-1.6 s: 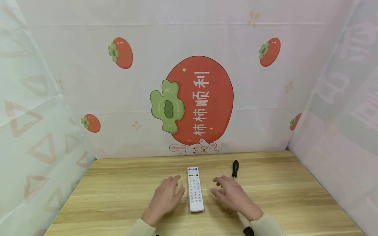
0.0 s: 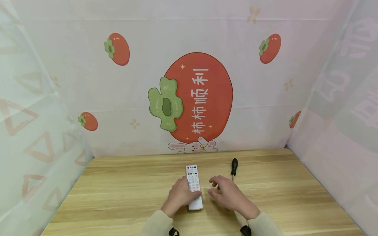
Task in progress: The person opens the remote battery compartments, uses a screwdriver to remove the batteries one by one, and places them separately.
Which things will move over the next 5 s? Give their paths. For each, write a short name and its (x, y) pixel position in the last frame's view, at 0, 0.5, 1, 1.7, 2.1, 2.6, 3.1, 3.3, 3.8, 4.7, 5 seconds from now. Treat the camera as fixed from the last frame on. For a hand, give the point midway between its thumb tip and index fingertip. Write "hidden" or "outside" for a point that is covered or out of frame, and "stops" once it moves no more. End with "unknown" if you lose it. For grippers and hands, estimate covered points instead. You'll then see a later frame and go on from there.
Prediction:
left hand: (192, 188) (192, 189) (188, 187) (187, 186) (189, 186) (188, 180) (189, 178) (190, 178) (193, 179) (196, 182) (196, 182)

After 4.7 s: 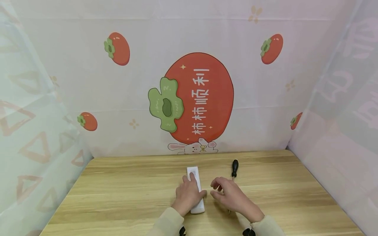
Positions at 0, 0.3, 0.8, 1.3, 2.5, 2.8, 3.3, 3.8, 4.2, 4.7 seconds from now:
left hand: (196, 183) (196, 183) (195, 185) (196, 184) (193, 196) (191, 198) (190, 198) unknown
right hand: (208, 190) (208, 190) (208, 191) (207, 191) (203, 193) (201, 193) (198, 197) (195, 199) (194, 200) (192, 198)

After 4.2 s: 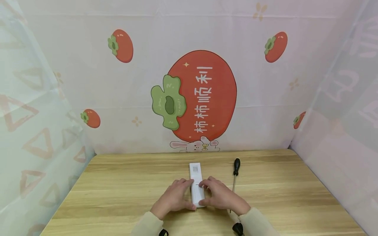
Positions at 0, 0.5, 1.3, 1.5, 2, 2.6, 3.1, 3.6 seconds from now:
right hand: (196, 198) (194, 196) (194, 197) (194, 197) (194, 197) (194, 196) (194, 196) (195, 188)

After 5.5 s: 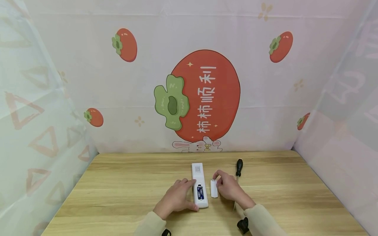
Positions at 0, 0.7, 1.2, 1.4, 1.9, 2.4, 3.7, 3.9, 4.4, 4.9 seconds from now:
right hand: (213, 184) (215, 184) (218, 180) (219, 178) (226, 173) (232, 167) (237, 164) (237, 164) (239, 165) (235, 160)

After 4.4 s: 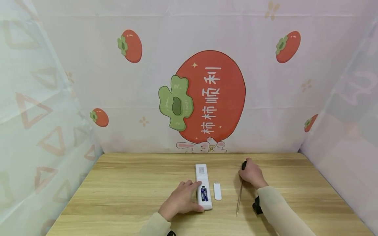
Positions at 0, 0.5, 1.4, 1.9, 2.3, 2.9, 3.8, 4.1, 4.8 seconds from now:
black-handled screwdriver: (242, 178) (240, 175) (236, 165) (232, 161) (226, 161) (221, 164) (213, 167) (212, 171) (211, 179)
right hand: (243, 166) (240, 162) (238, 148) (235, 144) (229, 144) (222, 147) (210, 154) (208, 158) (207, 169)

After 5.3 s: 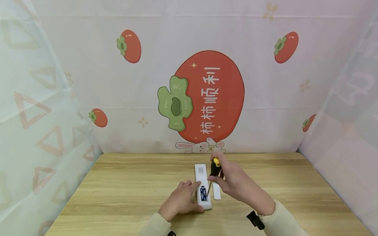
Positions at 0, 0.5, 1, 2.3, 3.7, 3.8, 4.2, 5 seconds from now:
black-handled screwdriver: (212, 178) (212, 179) (213, 175) (215, 177) (213, 174) (214, 174) (219, 171) (221, 170)
right hand: (207, 172) (208, 172) (207, 167) (211, 170) (211, 167) (212, 166) (217, 163) (220, 162)

